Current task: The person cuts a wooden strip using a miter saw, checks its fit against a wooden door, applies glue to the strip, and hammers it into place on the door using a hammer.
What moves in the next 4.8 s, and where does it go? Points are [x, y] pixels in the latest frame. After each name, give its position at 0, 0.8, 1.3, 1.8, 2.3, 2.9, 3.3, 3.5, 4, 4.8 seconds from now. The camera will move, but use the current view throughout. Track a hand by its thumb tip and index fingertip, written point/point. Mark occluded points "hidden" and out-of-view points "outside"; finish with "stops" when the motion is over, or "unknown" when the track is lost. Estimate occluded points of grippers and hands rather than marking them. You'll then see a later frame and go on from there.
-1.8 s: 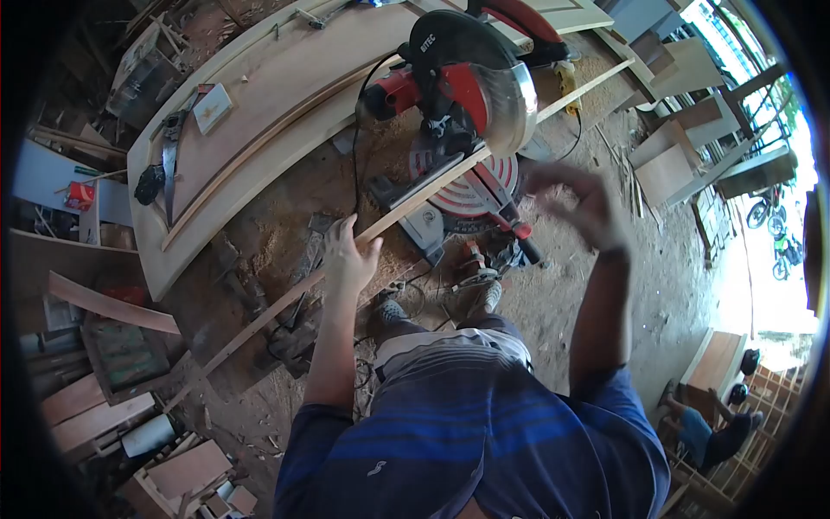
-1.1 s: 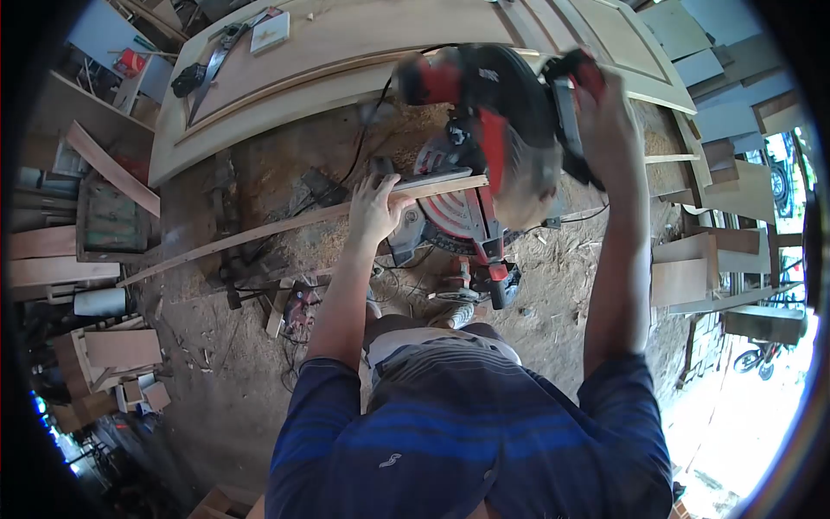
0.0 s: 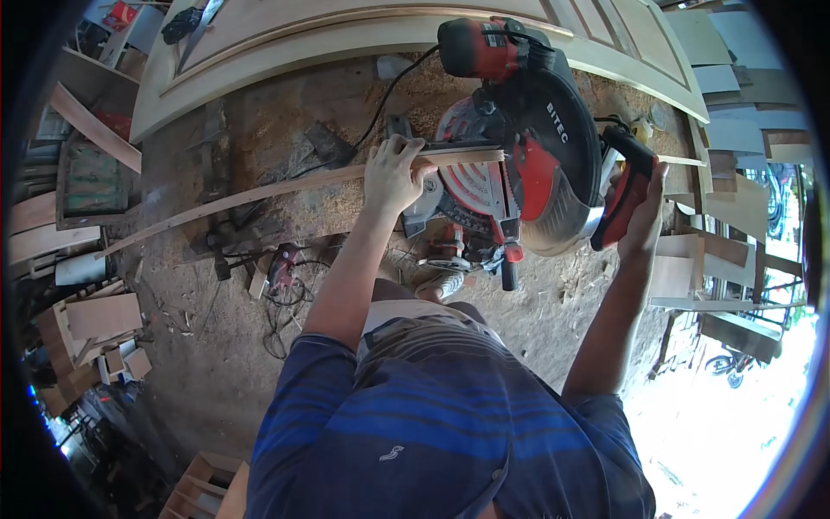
long thin wooden strip: [434, 158] [438, 160] [444, 158] [453, 158] stops
right hand: [666, 166]/[626, 164] [664, 150]/[626, 159] [665, 149]/[627, 165] [668, 142]/[630, 166] [663, 157]/[624, 177] [662, 159]/[623, 178] [662, 164]/[622, 180] [659, 169]/[620, 184] [658, 174]/[618, 186] [649, 192]/[612, 199]

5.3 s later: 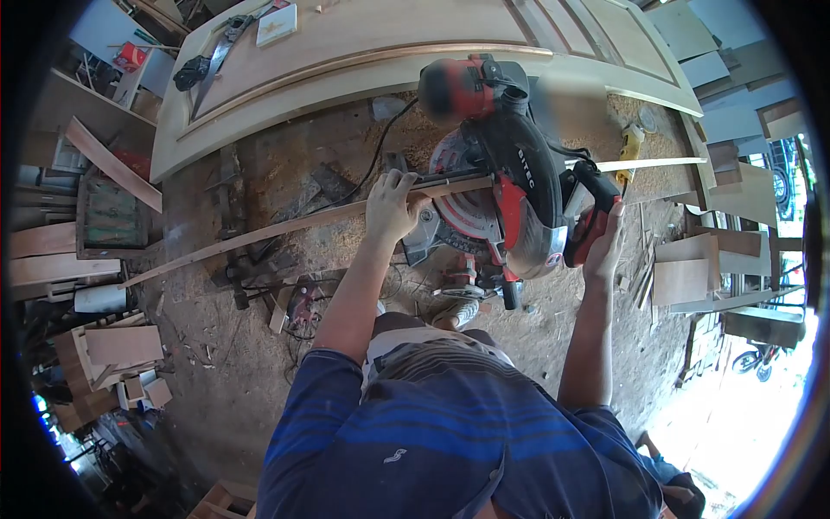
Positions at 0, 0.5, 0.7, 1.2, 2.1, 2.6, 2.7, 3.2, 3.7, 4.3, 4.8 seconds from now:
long thin wooden strip: [437, 191] [438, 189] [436, 192] [603, 166] [603, 166] [603, 166] [603, 166] [636, 175] [617, 169] [660, 198] [602, 173]
shorter wooden strip offcut: hidden hidden hidden [275, 229] [226, 151] [256, 109] stops
red and black miter saw: [508, 182] [505, 181] [509, 176] [506, 132] [510, 127] [512, 133] [511, 133] [514, 140] stops
left hand: [426, 199]/[415, 176] [427, 200]/[415, 175] [430, 201]/[417, 176] [420, 203]/[395, 165] [282, 160]/[259, 149] [286, 132]/[287, 113] [283, 137]/[285, 111] [331, 267]/[325, 252] [433, 316]/[428, 307] [518, 283]/[513, 263] [487, 288]/[480, 278]
right hand: [625, 203]/[591, 211] [621, 208]/[586, 210] [634, 177]/[596, 185] [600, 62]/[614, 82] [588, 36]/[614, 58] [586, 33]/[617, 58] [588, 31]/[612, 57] [655, 144]/[646, 149] [608, 166]/[605, 163] [661, 196]/[656, 188] [600, 169]/[597, 164]

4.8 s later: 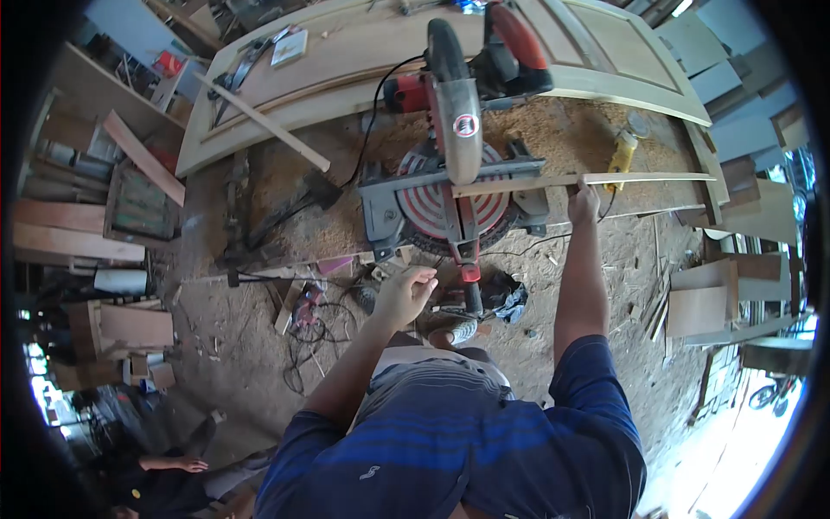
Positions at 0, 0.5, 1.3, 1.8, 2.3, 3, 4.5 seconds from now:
long thin wooden strip: [584, 179] [577, 172] [617, 176] [573, 211] [590, 222] [410, 123] [324, 213]
left hand: [434, 282]/[430, 272] [410, 305]/[408, 297] [429, 281]/[427, 255] [397, 269]/[401, 243] [391, 272]/[398, 258] [268, 262]/[263, 216] [270, 215]/[278, 219]
right hand: [582, 175]/[580, 170] [580, 167]/[577, 163] [603, 183]/[605, 164] [597, 199]/[595, 192] [617, 205]/[618, 196] [406, 218]/[398, 194] [366, 213]/[360, 200]

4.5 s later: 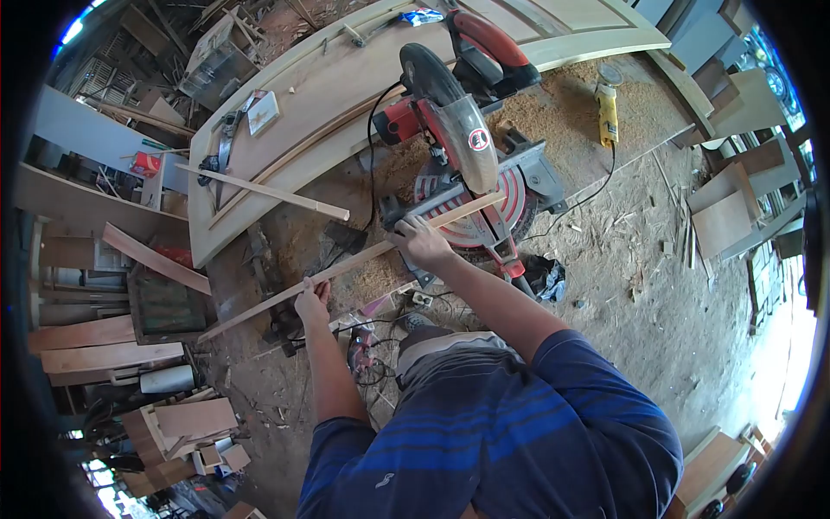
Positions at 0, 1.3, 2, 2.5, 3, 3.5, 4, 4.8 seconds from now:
long thin wooden strip: [357, 259] [380, 262] [369, 293] [382, 286] [393, 277] [419, 247] [407, 256] [390, 278]
red and black miter saw: [454, 149] [471, 143] [466, 136] stops
left hand: [305, 278]/[313, 279] [334, 288]/[336, 291] [338, 311]/[338, 311] [345, 311]/[346, 312] [346, 313]/[346, 320] [426, 247]/[417, 251] [429, 240]/[415, 253] [428, 239]/[417, 256]
right hand: [400, 247]/[390, 236] [521, 262]/[531, 249] [524, 246]/[526, 254] [514, 258]/[516, 240] [454, 260]/[448, 233] [456, 260]/[443, 236] [488, 233]/[480, 220] [465, 32]/[491, 28]

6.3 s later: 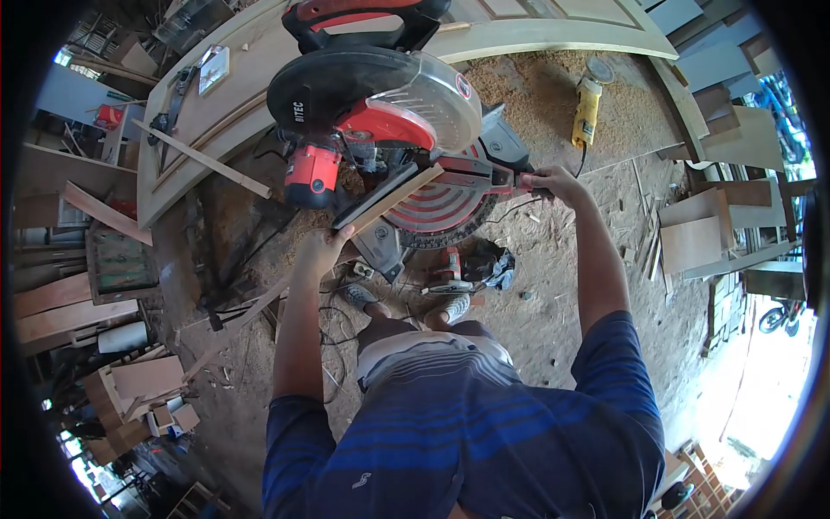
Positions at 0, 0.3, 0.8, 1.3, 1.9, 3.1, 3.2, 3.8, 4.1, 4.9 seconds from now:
long thin wooden strip: [324, 247] [324, 249] [324, 249] [320, 255] [312, 263] [324, 257] stops
red and black miter saw: [389, 136] [387, 135] [387, 130] [377, 142] [368, 131] [428, 150] stops
right hand: [523, 178]/[529, 189] [525, 173]/[529, 171] [523, 172]/[521, 171] [480, 21]/outside [294, 28]/[330, 29] [473, 14]/[473, 59] [475, 16]/[468, 56] [484, 21]/[482, 64] [482, 22]/[482, 64] [469, 11]/[465, 58]

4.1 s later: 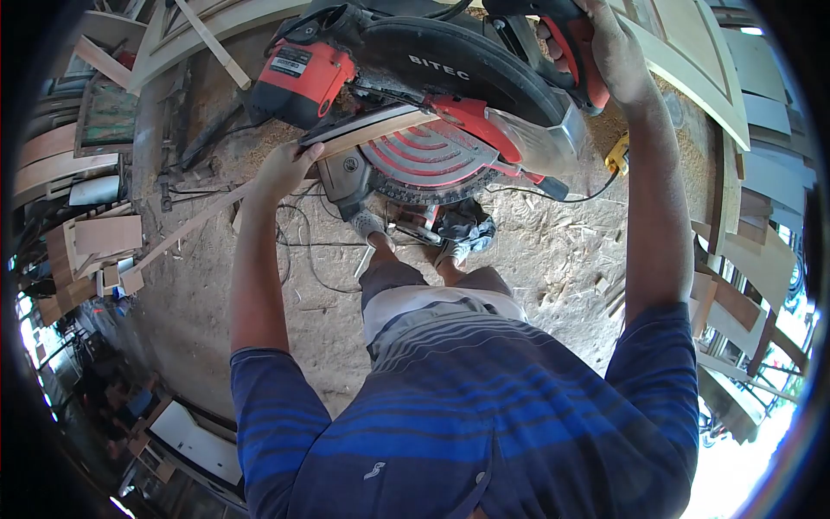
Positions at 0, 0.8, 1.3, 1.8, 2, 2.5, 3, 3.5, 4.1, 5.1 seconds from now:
left hand: [322, 144]/[312, 152] [325, 143]/[314, 148] [336, 150]/[308, 157] stops
right hand: outside/[549, 27] outside/[531, 8] outside outside outside/[541, 8] outside/[550, 9] outside outside/[555, 27] outside/[555, 23] outside/[557, 38]

